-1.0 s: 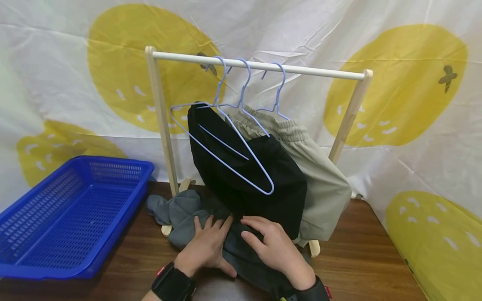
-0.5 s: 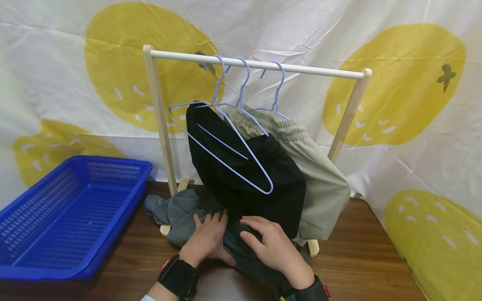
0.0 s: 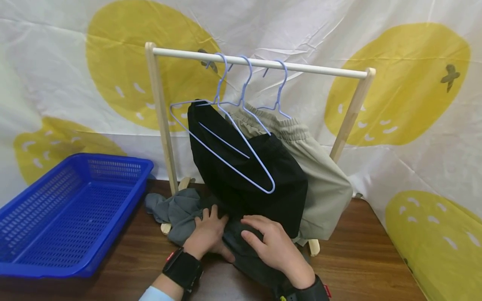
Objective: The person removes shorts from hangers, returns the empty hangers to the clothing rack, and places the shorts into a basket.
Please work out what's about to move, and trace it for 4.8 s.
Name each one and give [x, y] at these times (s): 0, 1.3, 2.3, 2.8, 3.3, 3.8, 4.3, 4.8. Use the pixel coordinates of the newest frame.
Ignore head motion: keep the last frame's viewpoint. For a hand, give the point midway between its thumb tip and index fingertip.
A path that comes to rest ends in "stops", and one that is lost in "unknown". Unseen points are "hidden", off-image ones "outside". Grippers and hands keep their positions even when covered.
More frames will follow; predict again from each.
dark gray shorts: [230, 236] [221, 241] [213, 232] [210, 226] [204, 218] [197, 208] [184, 195] [156, 181]
left hand: [229, 229] [215, 232] [205, 209] [203, 203] [193, 193] [179, 181] [158, 173] [130, 167]
right hand: [237, 221] [237, 219] [238, 216] [236, 216] [234, 217] [234, 216] [236, 210] [235, 211]

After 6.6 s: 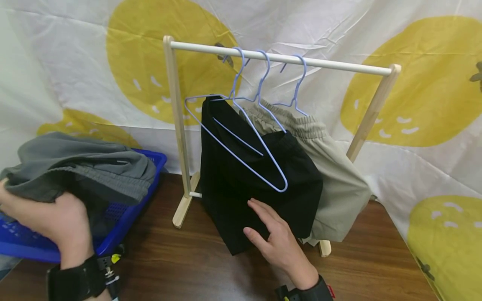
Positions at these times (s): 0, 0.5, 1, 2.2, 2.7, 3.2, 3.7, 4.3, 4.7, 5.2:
dark gray shorts: [79, 173] [76, 184] [90, 193] [84, 207] stops
left hand: [42, 184] [48, 188] [61, 188] [162, 163] [193, 169] [211, 177] [220, 182] [224, 184] stops
right hand: [243, 210] [242, 211] [242, 212] [244, 211] [246, 209] [250, 208] [262, 203] [282, 197] [286, 192] [295, 178]

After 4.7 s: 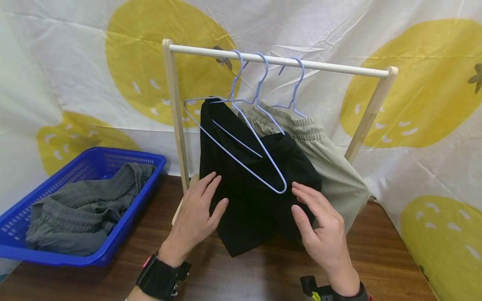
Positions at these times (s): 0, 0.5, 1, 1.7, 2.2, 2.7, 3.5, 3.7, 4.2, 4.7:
light blue wire hanger: [252, 118] [252, 118] [252, 118] [251, 118] [250, 118] [253, 120] [258, 117] [263, 115] [268, 112] [273, 109]
right hand: [285, 194] [294, 180] [299, 167] [290, 162] [288, 165] [297, 166] [306, 160] [308, 156] [313, 156] [318, 155]

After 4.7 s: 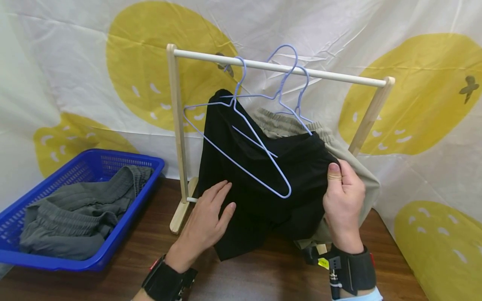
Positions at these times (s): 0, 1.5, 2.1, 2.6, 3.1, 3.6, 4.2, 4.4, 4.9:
black shorts: [261, 178] [262, 191] [259, 196] [260, 202] [259, 204] [261, 209] [261, 213] [261, 215] [261, 218]
light blue wire hanger: [274, 115] [276, 136] [278, 149] [272, 157] [270, 162] [263, 168] [260, 174] [258, 175] [255, 180]
right hand: [317, 161] [318, 182] [317, 193] [316, 197] [317, 198] [314, 199] [312, 201] stops

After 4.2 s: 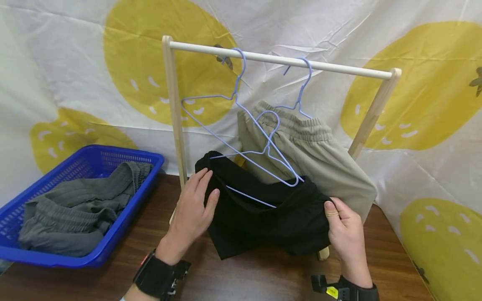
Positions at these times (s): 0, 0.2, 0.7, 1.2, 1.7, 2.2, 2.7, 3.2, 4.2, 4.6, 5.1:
black shorts: [261, 210] [261, 212] [261, 214] [259, 218] [258, 220] [258, 223] [256, 226] [254, 229] [251, 234] stops
light blue wire hanger: [260, 170] [258, 171] [254, 177] [251, 181] [248, 186] [247, 190] [244, 194] [244, 200] [242, 215] [240, 217] [244, 213]
left hand: [213, 178] [209, 176] [201, 173] [198, 174] [197, 175] [200, 177] [199, 183] [200, 189] [200, 195] [199, 200] [201, 192]
right hand: [313, 198] [313, 198] [311, 200] [310, 202] [308, 202] [306, 206] [300, 212] [293, 210] [282, 224] stops

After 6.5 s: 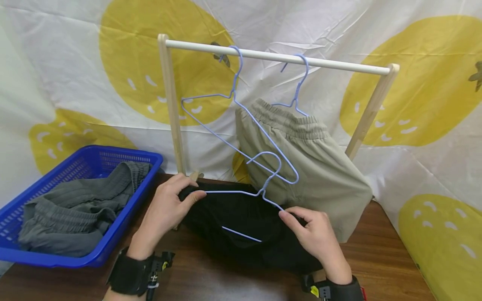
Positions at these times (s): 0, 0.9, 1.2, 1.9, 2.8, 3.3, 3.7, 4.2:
black shorts: [250, 228] [250, 228] [249, 226] [246, 223] [244, 220] stops
light blue wire hanger: [249, 208] [252, 203] [252, 201] [253, 199] [254, 195] [255, 193] [255, 191] [256, 189]
left hand: [201, 188] [192, 178] [188, 174] [182, 171] [171, 163] [167, 166] [167, 167] [171, 167]
right hand: [274, 209] [277, 209] [278, 208] [279, 207] [282, 204] [282, 203] [282, 200] [283, 198]

